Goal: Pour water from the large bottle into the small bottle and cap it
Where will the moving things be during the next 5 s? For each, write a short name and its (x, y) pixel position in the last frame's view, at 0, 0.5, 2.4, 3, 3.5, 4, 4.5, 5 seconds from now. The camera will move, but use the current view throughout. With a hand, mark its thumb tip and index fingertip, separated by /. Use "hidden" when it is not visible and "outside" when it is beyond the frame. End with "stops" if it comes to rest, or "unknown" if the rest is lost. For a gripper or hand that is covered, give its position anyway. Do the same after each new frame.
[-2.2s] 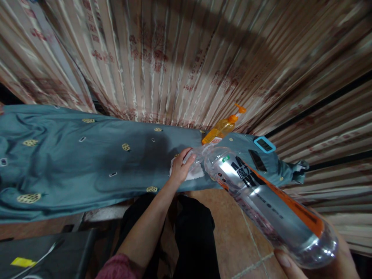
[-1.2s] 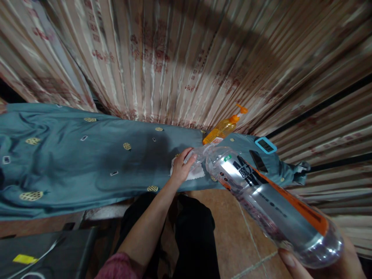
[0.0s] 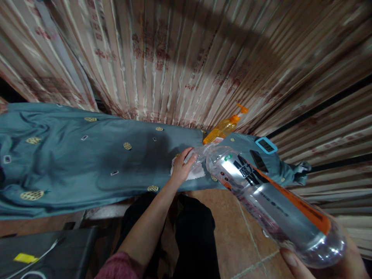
large clear bottle with orange label: (274, 206) (274, 205) (277, 204) (278, 203) (268, 198) (259, 194) (228, 188) (203, 192)
left hand: (195, 155)/(195, 151) (195, 155)/(195, 150) (195, 155)/(195, 151) (195, 155)/(196, 151) (195, 155)/(195, 151) (195, 155)/(196, 151) (194, 158)/(193, 150) (180, 188)/(172, 166)

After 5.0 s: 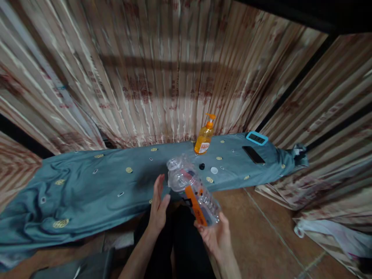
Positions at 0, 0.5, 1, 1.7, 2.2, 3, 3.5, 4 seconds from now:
large clear bottle with orange label: (195, 194) (156, 197) (134, 179) (144, 175) stops
small clear bottle with pink label: (185, 161) (185, 161) (185, 161) (185, 161) (185, 161) (177, 168) stops
black bottle cap: (202, 166) (202, 166) (202, 166) (202, 162) (184, 154) (182, 155) stops
left hand: (169, 192)/(163, 176) (161, 205)/(155, 202) (147, 185)/(134, 180) (153, 183)/(141, 174) unknown
right hand: (217, 209)/(202, 206) (185, 211)/(176, 205) (199, 168)/(202, 163) (195, 165)/(197, 161) (180, 160)/(180, 154) (181, 161)/(184, 155) stops

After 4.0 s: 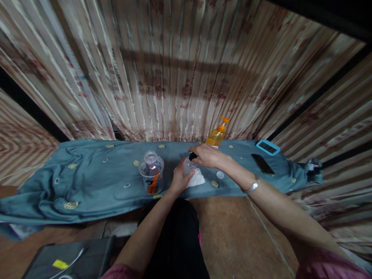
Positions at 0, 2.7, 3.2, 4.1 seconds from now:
white tissue: (196, 179) (198, 159) (197, 157) (197, 176)
right hand: (190, 161)/(192, 154) (187, 167)/(191, 161) (194, 166)/(194, 162) (192, 170)/(190, 171)

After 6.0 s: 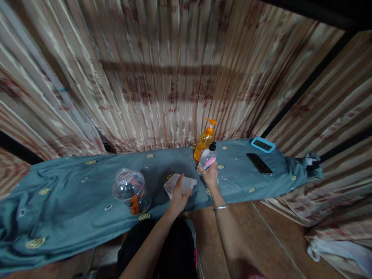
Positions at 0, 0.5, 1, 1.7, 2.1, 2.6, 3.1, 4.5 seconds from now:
large clear bottle with orange label: (131, 191) (131, 191) (131, 191) (143, 187) (147, 192) (148, 196) (147, 194) (153, 187)
white bottle cap: (215, 183) (214, 185) (214, 187) (143, 190) (146, 193) (150, 190) (149, 187) hidden
white tissue: (178, 184) (178, 184) (178, 184) (178, 184) (178, 184) (178, 184) (178, 184) (161, 169)
left hand: (190, 189)/(185, 175) (183, 200)/(180, 184) (139, 236)/(138, 221) (155, 194)/(136, 174) (163, 196)/(147, 175) (166, 196)/(151, 176) (165, 194)/(151, 174) (163, 187)/(152, 170)
right hand: (203, 162)/(208, 161) (201, 174)/(208, 167) (208, 180)/(213, 175) (146, 187)/(149, 172) (156, 191)/(157, 177) (158, 188)/(165, 179) (155, 185)/(162, 176) (156, 175)/(158, 167)

